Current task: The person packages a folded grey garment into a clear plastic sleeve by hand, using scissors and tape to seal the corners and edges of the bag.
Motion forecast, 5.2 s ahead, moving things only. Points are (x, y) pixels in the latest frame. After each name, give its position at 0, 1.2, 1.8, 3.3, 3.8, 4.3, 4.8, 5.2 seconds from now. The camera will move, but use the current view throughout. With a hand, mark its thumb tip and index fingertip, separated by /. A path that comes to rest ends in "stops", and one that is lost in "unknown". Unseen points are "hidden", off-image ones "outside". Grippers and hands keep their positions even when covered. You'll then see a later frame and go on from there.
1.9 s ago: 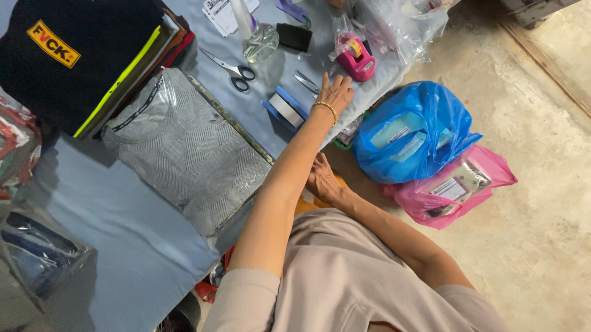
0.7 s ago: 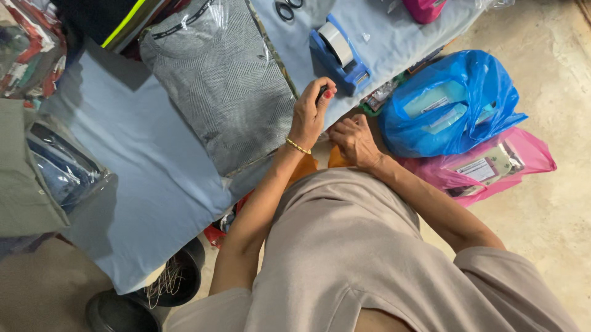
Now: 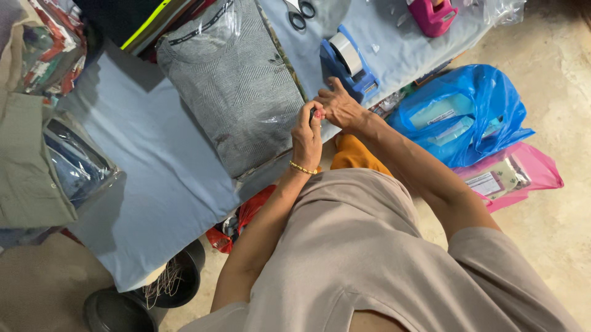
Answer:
folded grey garment in clear plastic sleeve: (235, 88) (235, 88) (235, 88) (235, 88) (235, 88) (235, 88) (211, 116) (203, 111)
black-handled scissors: (314, 116) (314, 116) (425, 56) (376, 50) stops
strip of clear tape: hidden hidden hidden (388, 87) (387, 89) (372, 101) (276, 132) (268, 110)
left hand: (318, 111)/(320, 106) (321, 113)/(323, 107) (397, 104)/(398, 75) (375, 94)/(368, 82) (362, 105)/(358, 78) (245, 110)/(218, 94) (190, 133)/(183, 138) (218, 139)/(207, 144)
right hand: (319, 115)/(321, 111) (314, 77)/(310, 71) (417, 46)/(418, 43) (386, 95)/(392, 76) (385, 96)/(388, 78) (371, 110)/(367, 90) (284, 131)/(274, 123) (272, 109)/(274, 89)

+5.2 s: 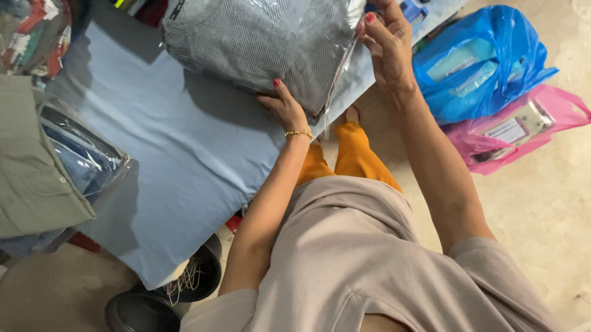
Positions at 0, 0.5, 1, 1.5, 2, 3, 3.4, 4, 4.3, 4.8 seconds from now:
folded grey garment in clear plastic sleeve: (268, 44) (273, 64) (274, 80) (263, 63) (263, 63) (287, 19) (296, 12) (283, 30) (290, 26) (310, 22)
strip of clear tape: (360, 23) (359, 119) (339, 134) (314, 138) (310, 140) (340, 124) (354, 100) hidden hidden hidden
left hand: (278, 81)/(258, 94) (333, 120)/(311, 122) (309, 130)/(304, 134) (303, 133)/(303, 129) (307, 138)/(312, 131) (368, 18)/outside outside (437, 10)/outside (420, 11)/(426, 8) outside
right hand: (368, 18)/outside (366, 116)/(362, 108) (343, 135)/(340, 128) (321, 138)/(320, 131) (315, 137)/(312, 133) (342, 127)/(343, 128) (359, 103)/(358, 103) (373, 88)/(371, 90) (369, 91)/(368, 94) (381, 90)/(379, 92)

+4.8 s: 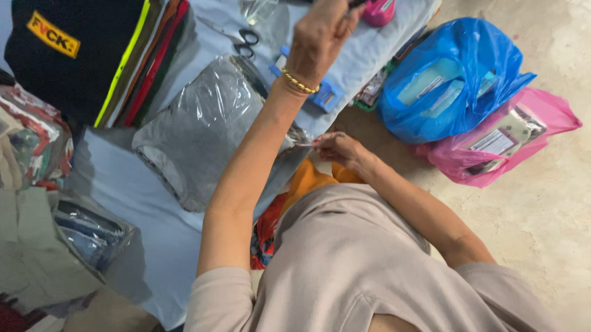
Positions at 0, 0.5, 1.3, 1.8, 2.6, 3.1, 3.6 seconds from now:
folded grey garment in clear plastic sleeve: (211, 131) (213, 146) (219, 161) (213, 154) (71, 279) (71, 279) (134, 211)
black-handled scissors: (351, 6) (278, 154) (300, 142) (304, 141) (305, 174) (288, 98) (307, 28)
left hand: (356, 13)/(341, 19) (289, 147)/(289, 132) (314, 135)/(313, 122) (319, 133)/(316, 121) (312, 161)/(311, 152) (272, 168)/(254, 150) (190, 129)/(159, 126)
right hand: (318, 143)/(317, 145) (323, 145)/(322, 146) (308, 160)/(305, 157) (313, 149)/(308, 145) (289, 169)/(282, 177) (287, 87)/(279, 70) outside

